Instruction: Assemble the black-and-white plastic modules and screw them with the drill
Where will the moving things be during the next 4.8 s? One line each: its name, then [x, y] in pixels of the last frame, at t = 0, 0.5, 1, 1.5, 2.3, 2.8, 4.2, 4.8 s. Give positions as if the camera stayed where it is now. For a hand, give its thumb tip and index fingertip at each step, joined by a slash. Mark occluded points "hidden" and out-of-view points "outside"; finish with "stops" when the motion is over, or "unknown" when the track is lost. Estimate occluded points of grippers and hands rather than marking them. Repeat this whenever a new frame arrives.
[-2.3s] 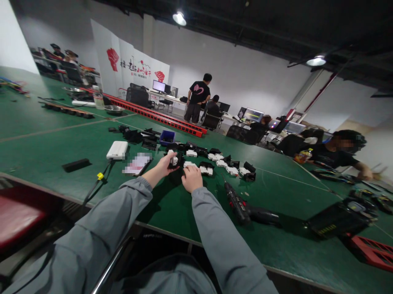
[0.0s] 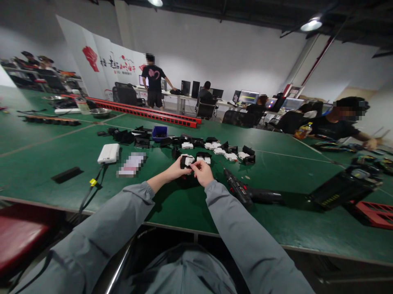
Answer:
black-and-white plastic module: [187, 163] [187, 162] [187, 162] [187, 162] [180, 157] hidden [185, 162] [186, 163]
left hand: [192, 171]/[189, 159] [192, 170]/[189, 159] [192, 170]/[189, 160] [192, 169]/[189, 159] [182, 156]/[182, 155] unknown
right hand: [191, 164]/[194, 166] [191, 165]/[193, 166] [192, 165]/[195, 167] [192, 164]/[195, 167] [196, 164]/[195, 166] [185, 179]/[184, 176] [191, 165]/[190, 165] [191, 166]/[191, 165]

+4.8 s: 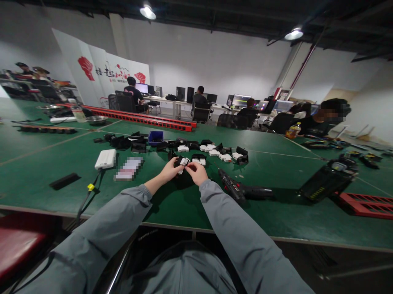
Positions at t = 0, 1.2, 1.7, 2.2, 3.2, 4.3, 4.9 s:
black-and-white plastic module: [182, 164] [173, 162] [175, 163] [177, 164] [181, 167] [184, 164] [184, 166]
left hand: [185, 166]/[182, 159] [173, 157]/[177, 160] [174, 157]/[177, 160] [178, 159]/[180, 162] [180, 161]/[181, 163] [185, 167]/[185, 161] [186, 169]/[187, 162]
right hand: [186, 167]/[186, 166] [189, 172]/[189, 172] [192, 173]/[195, 175] [193, 173]/[195, 171] [191, 174]/[192, 173] [186, 165]/[185, 164] [185, 166]/[184, 165]

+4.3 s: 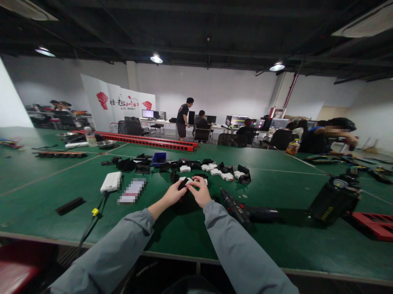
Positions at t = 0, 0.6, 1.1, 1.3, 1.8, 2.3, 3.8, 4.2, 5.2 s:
black cordless drill: [238, 211] [238, 211] [238, 211] [238, 211] [238, 211] [238, 211] [238, 211] [236, 210] [224, 207]
left hand: [187, 188]/[187, 182] [188, 190]/[189, 182] [189, 192]/[190, 183] [189, 192]/[190, 183] [187, 187]/[187, 180] [186, 184]/[188, 181] [179, 178]/[181, 180] [182, 180]/[183, 182] [182, 182]/[182, 182]
right hand: [188, 186]/[187, 185] [187, 187]/[186, 186] [188, 189]/[188, 183] [189, 188]/[189, 183] [188, 187]/[189, 180] [189, 187]/[190, 180] [204, 204]/[197, 194] [237, 199]/[233, 196] [224, 227]/[219, 192]

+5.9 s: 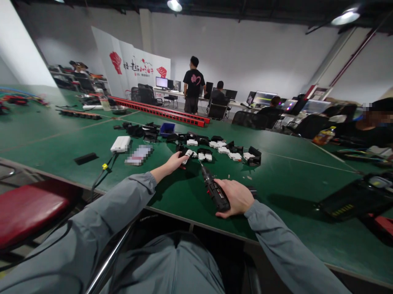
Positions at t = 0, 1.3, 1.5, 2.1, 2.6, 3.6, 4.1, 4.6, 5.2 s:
right hand: [218, 214]/[214, 180] [216, 222]/[210, 185] [216, 222]/[210, 185] [215, 221]/[210, 185] [215, 221]/[211, 185] [216, 223]/[211, 189] stops

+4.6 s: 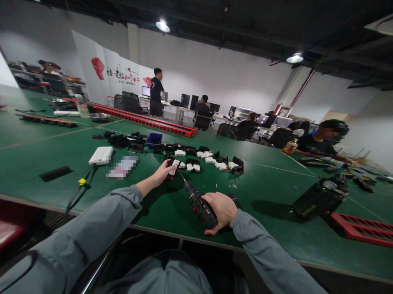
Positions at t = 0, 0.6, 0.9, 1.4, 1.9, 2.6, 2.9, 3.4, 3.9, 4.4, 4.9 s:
black-and-white plastic module: [174, 167] [174, 166] [174, 168] [174, 168] [171, 166] [154, 156] [155, 158] [155, 158] [152, 160] stops
black cordless drill: [203, 209] [204, 209] [204, 210] [203, 209] [211, 206] [226, 205] [228, 201] stops
left hand: [177, 167]/[174, 161] [178, 168]/[174, 161] [180, 170]/[176, 162] [180, 171]/[177, 162] [178, 170]/[175, 160] [159, 161]/[154, 152] [157, 162]/[153, 153] [158, 164]/[156, 154] [179, 183]/[179, 182] stops
right hand: [206, 236]/[200, 198] [207, 237]/[201, 199] [207, 237]/[201, 199] [207, 237]/[201, 199] [211, 229]/[208, 194] [225, 221]/[223, 194] [227, 217]/[225, 191] [220, 207]/[219, 190] [182, 180]/[183, 183] [188, 169]/[197, 162] [192, 167]/[198, 168]

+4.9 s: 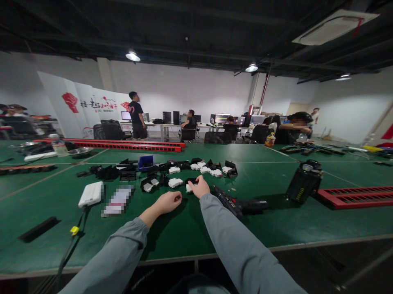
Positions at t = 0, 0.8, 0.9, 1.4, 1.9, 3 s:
black plastic housing: [192, 181] [189, 174] [180, 185] [179, 189] [164, 185] [168, 185]
left hand: [181, 200]/[181, 202] [172, 183]/[172, 184] [170, 180]/[170, 177] [177, 184]/[179, 185] [161, 182]/[164, 181] [166, 181]/[168, 179]
right hand: [190, 182]/[196, 181] [191, 181]/[194, 179] [184, 191]/[186, 184] [180, 195]/[182, 182] [182, 198]/[192, 183] [182, 195]/[185, 176]

